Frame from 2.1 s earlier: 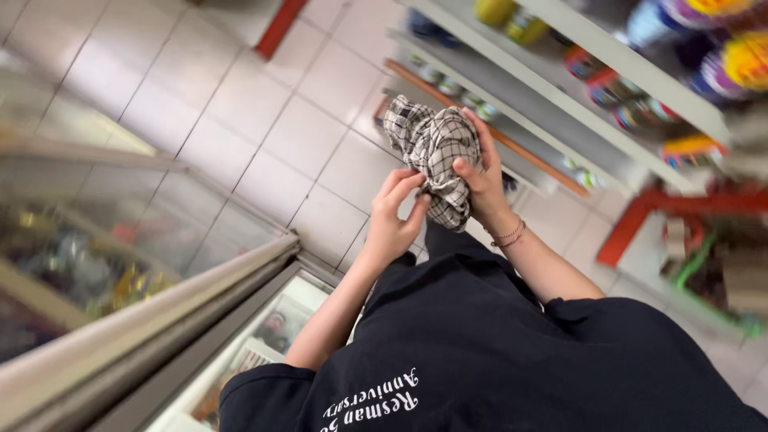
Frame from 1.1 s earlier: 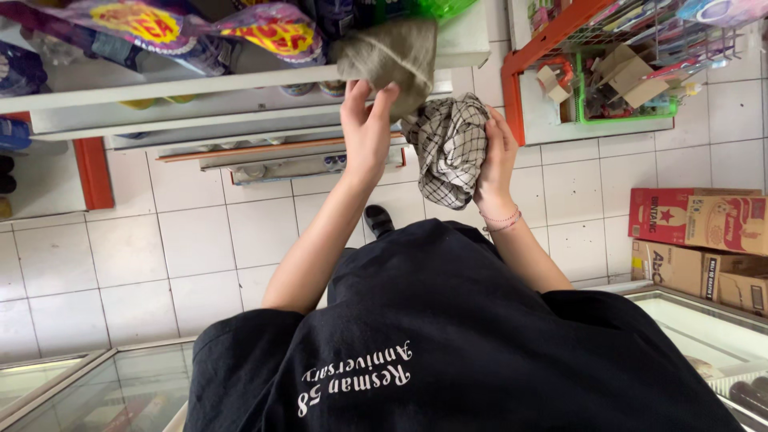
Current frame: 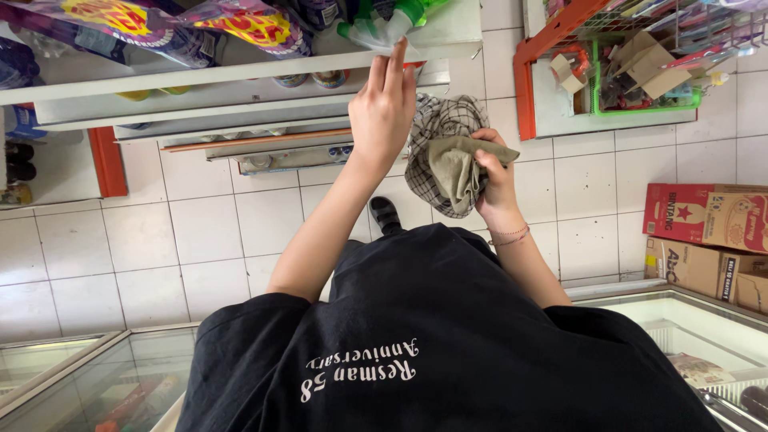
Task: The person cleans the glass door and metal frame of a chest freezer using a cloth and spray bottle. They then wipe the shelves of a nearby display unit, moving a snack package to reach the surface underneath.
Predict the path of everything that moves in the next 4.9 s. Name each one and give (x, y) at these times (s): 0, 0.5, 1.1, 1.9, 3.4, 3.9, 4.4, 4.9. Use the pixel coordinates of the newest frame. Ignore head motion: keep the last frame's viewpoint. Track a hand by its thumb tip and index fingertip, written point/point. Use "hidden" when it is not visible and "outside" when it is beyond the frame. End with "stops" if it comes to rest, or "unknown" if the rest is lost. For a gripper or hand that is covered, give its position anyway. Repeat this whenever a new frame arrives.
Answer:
black-and-white checkered cloth: (442, 130) (450, 119) (449, 150) (392, 125) outside outside (1, 91) (177, 131)
olive green cloth: (462, 168) (478, 162) (484, 182) (447, 170) (36, 130) outside (71, 181) (198, 212)
green spray bottle: (402, 14) (436, 13) (417, 108) (141, 241) hidden hidden outside outside
left hand: (407, 69)/(400, 38) (399, 67)/(391, 45) (420, 138)/(410, 146) (240, 131)/(168, 17) unknown
right hand: (480, 153)/(476, 137) (495, 140)/(491, 131) (485, 159)/(477, 93) (430, 126)/(403, 44) (15, 73)/outside outside (60, 145)/(50, 77) (202, 185)/(237, 135)

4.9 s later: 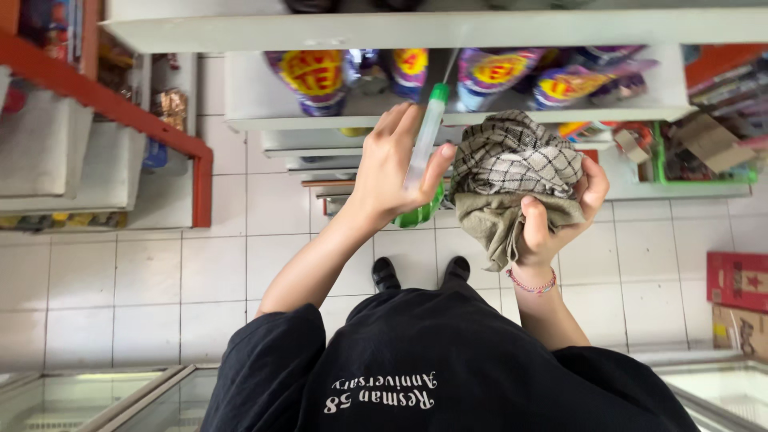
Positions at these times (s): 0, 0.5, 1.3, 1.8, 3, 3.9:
black-and-white checkered cloth: (514, 156) (671, 177) (698, 193) (566, 184) (425, 194) (634, 211)
olive green cloth: (506, 223) (631, 238) (674, 243) (565, 228) (432, 237) (612, 252)
green spray bottle: (419, 192) (603, 186) (616, 212) (508, 225) (327, 242) (522, 220)
left hand: (449, 149)/(428, 119) (646, 145)/(621, 117) (620, 182)/(597, 173) (495, 189)/(477, 186) (348, 206)/(332, 204) (547, 199)/(533, 188)
right hand: (532, 200)/(582, 161) (666, 222)/(734, 193) (704, 225)/(750, 196) (581, 206)/(600, 170) (446, 219)/(467, 186) (638, 244)/(679, 222)

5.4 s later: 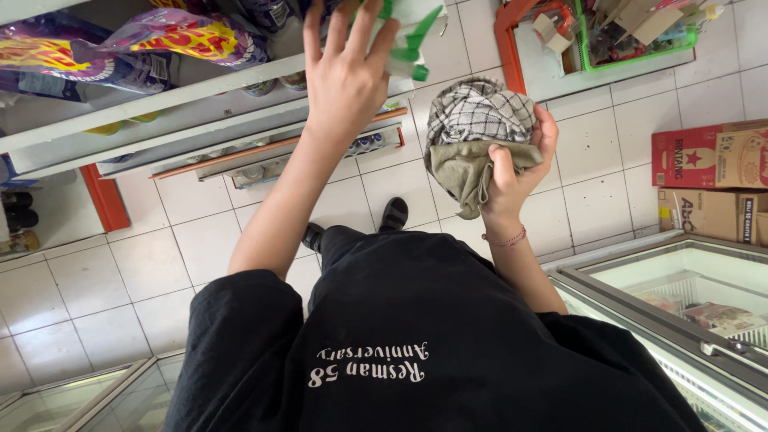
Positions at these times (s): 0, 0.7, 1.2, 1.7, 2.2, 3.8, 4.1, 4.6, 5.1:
black-and-white checkered cloth: (480, 114) (379, 81) (306, 53) (289, 36) (274, 18) stops
olive green cloth: (474, 170) (393, 149) (296, 165) (306, 171) (309, 141) (338, 177) (359, 180) (118, 88) hidden
left hand: (374, 57)/(389, 22) (366, 171)/(347, 126) (280, 181)/(263, 154) (290, 182)/(281, 155) (264, 162)/(286, 133) (291, 157)/(287, 137) (380, 255)/(335, 155) (175, 189)/(58, 85) unknown
right hand: (499, 148)/(536, 105) (413, 176)/(440, 96) (352, 66)/(383, 47) (313, 75)/(330, 37) (342, 124)/(333, 83) (385, 201)/(366, 178) (377, 197)/(387, 174) outside unknown

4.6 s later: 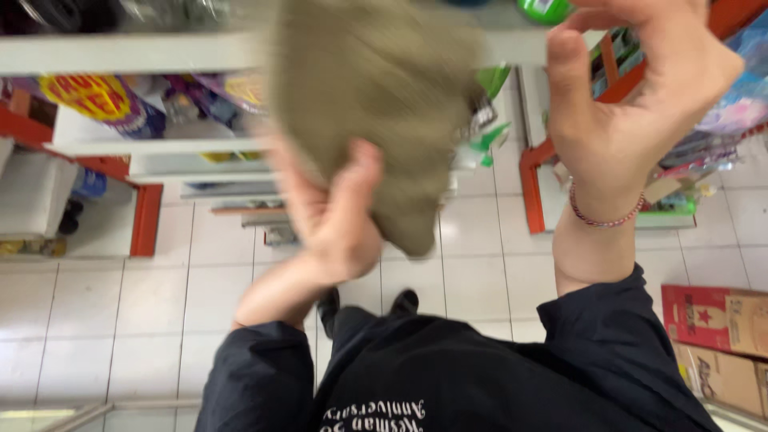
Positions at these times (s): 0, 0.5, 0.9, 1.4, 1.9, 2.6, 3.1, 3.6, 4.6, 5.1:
olive green cloth: (366, 108) outside outside outside outside outside outside outside outside outside
right hand: (552, 39)/(569, 27) outside outside outside outside unknown

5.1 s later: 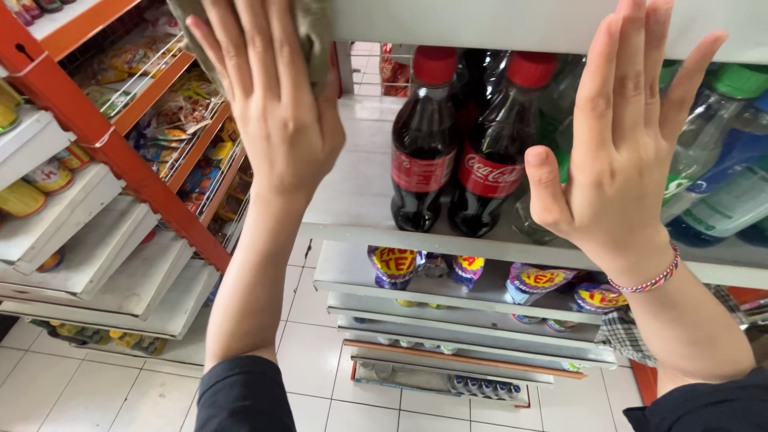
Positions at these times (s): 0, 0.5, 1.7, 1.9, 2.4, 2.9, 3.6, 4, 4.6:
olive green cloth: (258, 36) (530, 49) outside outside (660, 272) (703, 274) (704, 269) (668, 269) (611, 269)
left hand: (324, 51)/outside (556, 88)/(634, 3) outside outside (674, 295)/(709, 276) (721, 299)/outside (753, 307)/outside (737, 301)/outside (675, 295)/(732, 286)
right hand: (532, 137)/(611, 25) (652, 155)/(761, 51) outside outside outside outside outside (671, 339)/(761, 331) (760, 345)/outside

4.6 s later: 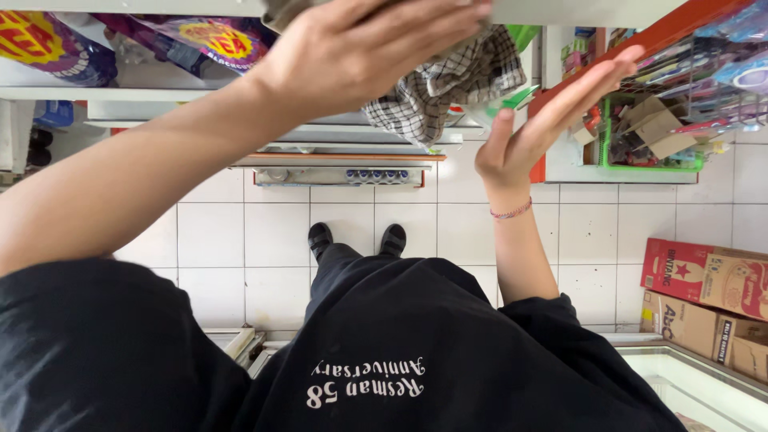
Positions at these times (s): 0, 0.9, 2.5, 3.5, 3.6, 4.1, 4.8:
olive green cloth: (294, 12) outside outside outside outside (130, 154) (289, 126)
purple Fruit Tea pouch: (293, 87) (293, 87) (293, 87) (293, 87) (293, 87) (293, 87) (342, 67)
left hand: (412, 51)/(460, 24) (282, 47)/(313, 1) outside outside outside (123, 158)/(103, 117) (279, 154)/(280, 111)
right hand: (510, 111)/(616, 70) (349, 108)/(369, 26) (17, 99)/outside (16, 86)/outside (23, 101)/outside (250, 140)/(221, 121) (348, 77)/(355, 71)

